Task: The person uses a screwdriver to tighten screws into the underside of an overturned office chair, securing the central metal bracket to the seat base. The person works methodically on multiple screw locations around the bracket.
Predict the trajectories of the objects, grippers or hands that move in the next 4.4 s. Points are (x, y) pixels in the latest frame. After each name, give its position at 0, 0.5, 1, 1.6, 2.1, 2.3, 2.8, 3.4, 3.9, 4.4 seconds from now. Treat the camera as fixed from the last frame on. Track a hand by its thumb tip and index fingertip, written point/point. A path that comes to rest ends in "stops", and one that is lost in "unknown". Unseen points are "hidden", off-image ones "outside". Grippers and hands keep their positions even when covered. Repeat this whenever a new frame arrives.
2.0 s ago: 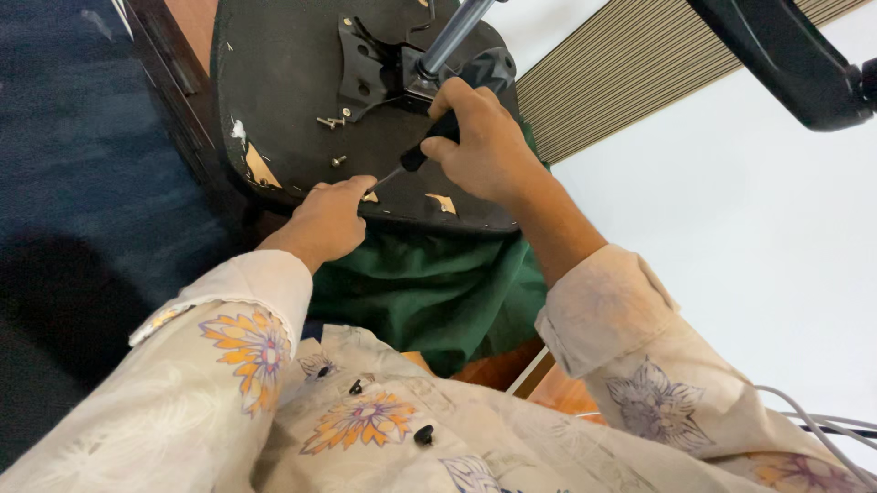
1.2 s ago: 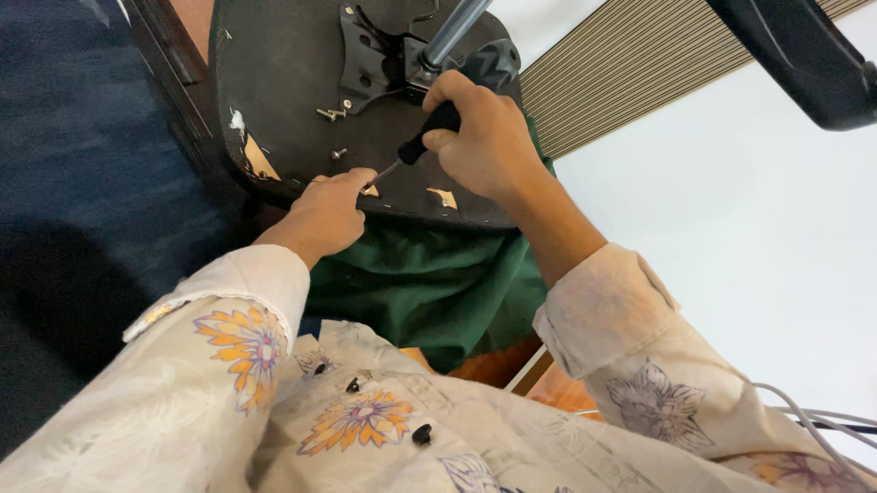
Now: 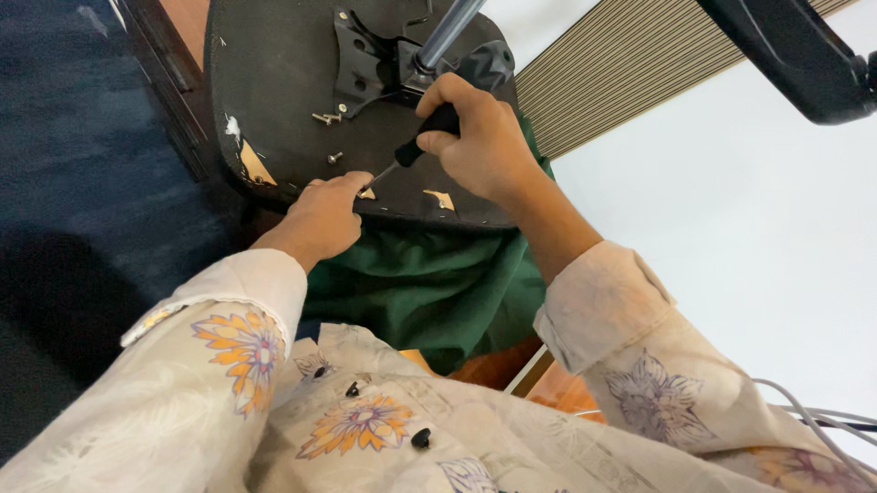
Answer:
left hand: (351, 219)/(364, 178) (353, 218)/(369, 177) (351, 218)/(366, 174) (353, 220)/(367, 175) (354, 218)/(367, 176) (352, 219)/(367, 175) (347, 219)/(364, 175) (349, 226)/(361, 176) (348, 223)/(362, 175) (433, 150)/(416, 120)
right hand: (423, 139)/(429, 113) (414, 137)/(435, 107) (414, 133)/(430, 98) (433, 138)/(448, 94) (421, 129)/(445, 103) (424, 134)/(441, 103) (409, 146)/(415, 110) (405, 142)/(417, 104) (402, 145)/(420, 111) (415, 122)/(446, 109)

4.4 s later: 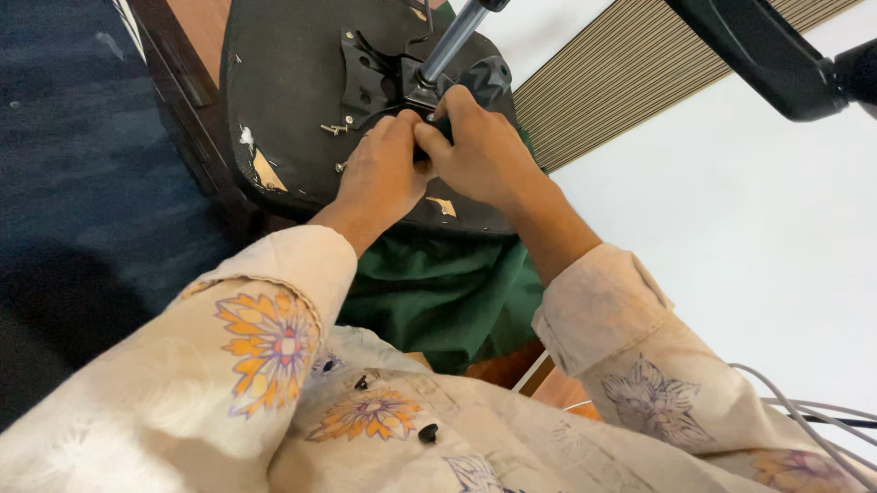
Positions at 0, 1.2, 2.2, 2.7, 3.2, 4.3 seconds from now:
black-handled screwdriver: (422, 148) (423, 132) (416, 154) (415, 155) (402, 159) (422, 135)
left hand: (435, 157)/(418, 129) (422, 160)/(415, 128) (412, 177)/(404, 159) (378, 204)/(389, 174) (375, 204)/(385, 179) (421, 164)/(410, 142)
right hand: (418, 130)/(446, 118) (420, 141)/(422, 120) (422, 150)/(431, 131) (419, 144)/(434, 118) (402, 135)/(421, 119) (421, 141)/(425, 117)

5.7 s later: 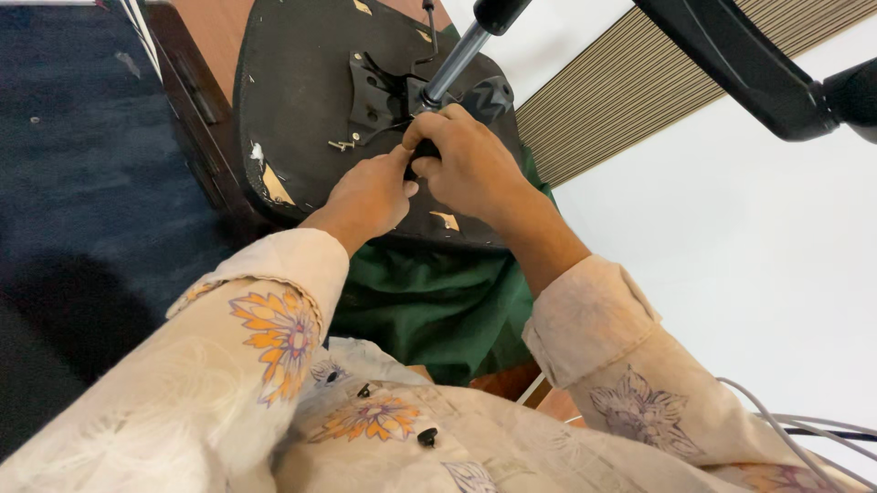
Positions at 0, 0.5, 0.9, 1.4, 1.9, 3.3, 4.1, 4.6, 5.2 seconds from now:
black-handled screwdriver: (418, 159) (415, 162) (415, 156) (416, 168) (426, 163) (425, 172) (427, 176) (420, 174) (427, 177)
left hand: (407, 187)/(406, 157) (410, 183)/(407, 164) (408, 183)/(404, 157) (411, 187)/(411, 162) (412, 191)/(412, 166) (348, 241)/(370, 209) (345, 249)/(367, 217) (348, 236)/(364, 211) (346, 206)/(347, 192)
right hand: (418, 167)/(412, 147) (408, 153)/(419, 140) (417, 169)/(412, 145) (413, 147)/(439, 145) (427, 169)/(428, 137) (430, 149)/(465, 144) (436, 159)/(458, 128) (427, 153)/(449, 129) (438, 156)/(459, 133)

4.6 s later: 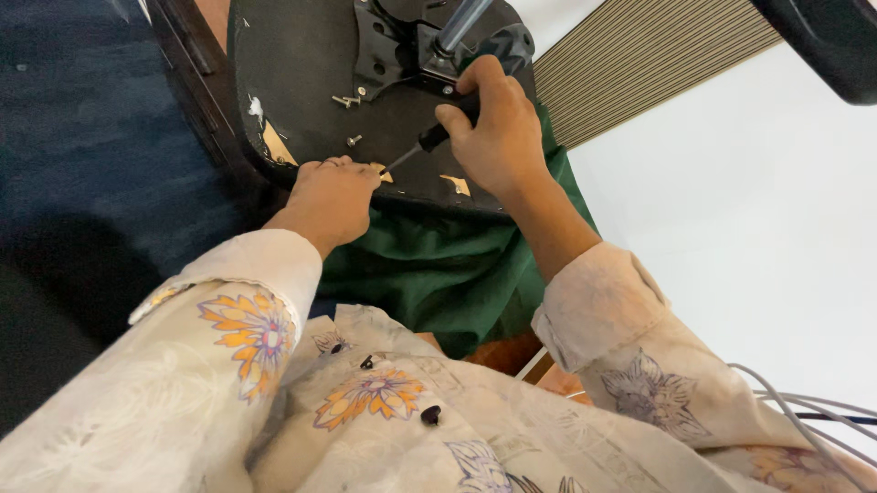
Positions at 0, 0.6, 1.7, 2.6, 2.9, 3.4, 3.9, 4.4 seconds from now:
black-handled screwdriver: (436, 134) (443, 137) (445, 136) (435, 136) (439, 138) (436, 141) (423, 131) (348, 123)
small silver screw: (354, 140) hidden hidden (279, 142) (281, 144) (284, 147) stops
left hand: (357, 199)/(374, 172) (355, 166)/(356, 151) (338, 183)/(347, 156) (277, 122)/(273, 129) (281, 139)/(275, 144) (289, 143)/(284, 148) (294, 160)/(284, 146) (291, 160)/(291, 149)
right hand: (444, 111)/(469, 84) (456, 114)/(480, 89) (461, 110)/(486, 87) (453, 110)/(475, 85) (455, 110)/(478, 85) (453, 114)/(476, 87) (412, 129)/(424, 99) (358, 114)/(374, 85)

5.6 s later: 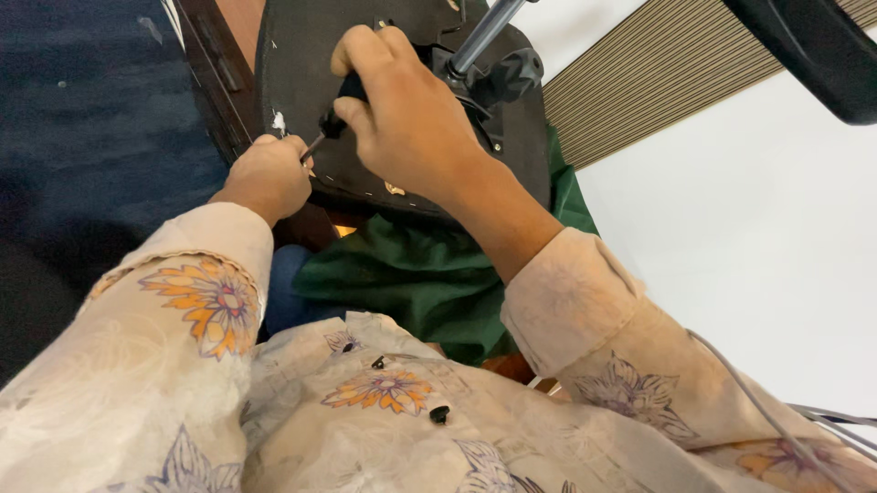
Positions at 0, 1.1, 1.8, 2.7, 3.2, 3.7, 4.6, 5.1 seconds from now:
black-handled screwdriver: (336, 119) (311, 140) (323, 118) (327, 88) (319, 90) (322, 85) (331, 109) (341, 111)
small silver screw: (302, 162) (305, 169) (301, 168) (309, 179) (310, 174) (316, 179) (324, 175) (322, 174)
left hand: (304, 171)/(304, 165) (301, 171)/(308, 170) (301, 176)/(301, 178) (304, 187)/(306, 191) (301, 184)/(301, 190) (302, 178)/(315, 192) (313, 177)/(321, 186) (311, 178)/(317, 184)
right hand: (343, 107)/(347, 68) (307, 113)/(315, 70) (325, 97)/(344, 61) (340, 82)/(345, 38) (335, 69)/(356, 31) (325, 32)/outside (340, 50)/(382, 14) (359, 67)/(392, 54)

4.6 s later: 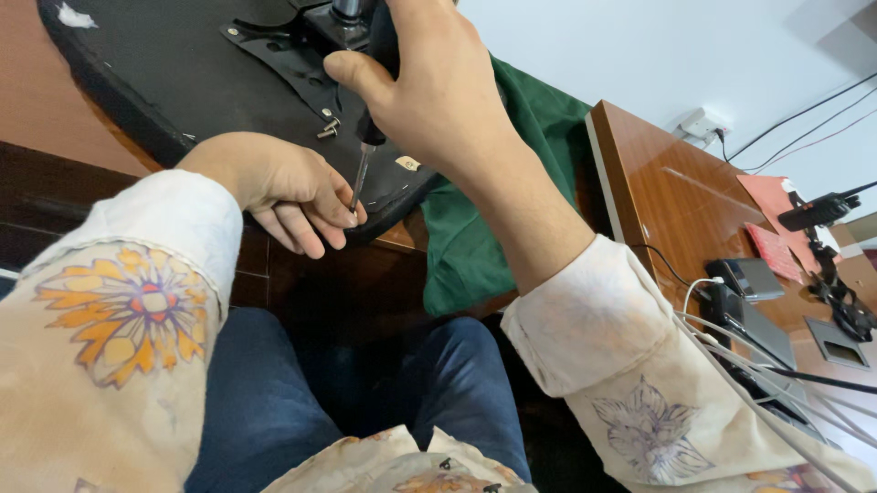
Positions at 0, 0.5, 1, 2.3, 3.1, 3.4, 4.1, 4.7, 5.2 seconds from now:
black-handled screwdriver: (373, 123) (363, 123) (379, 68) (351, 41) (366, 43) (375, 43) (378, 61) (385, 88) (385, 83)
left hand: (350, 219)/(354, 222) (350, 221)/(348, 224) (351, 231)/(360, 232) (306, 241)/(320, 243) (318, 239)/(316, 245) (340, 228)/(332, 217) (346, 214)/(344, 209) (267, 138)/(206, 103) (285, 165)/(294, 187)
right hand: (333, 57)/outside (353, 62)/(365, 22) (357, 62)/outside (334, 43)/outside (343, 46)/outside (354, 43)/outside (366, 19)/outside (392, 24)/outside (387, 7)/outside

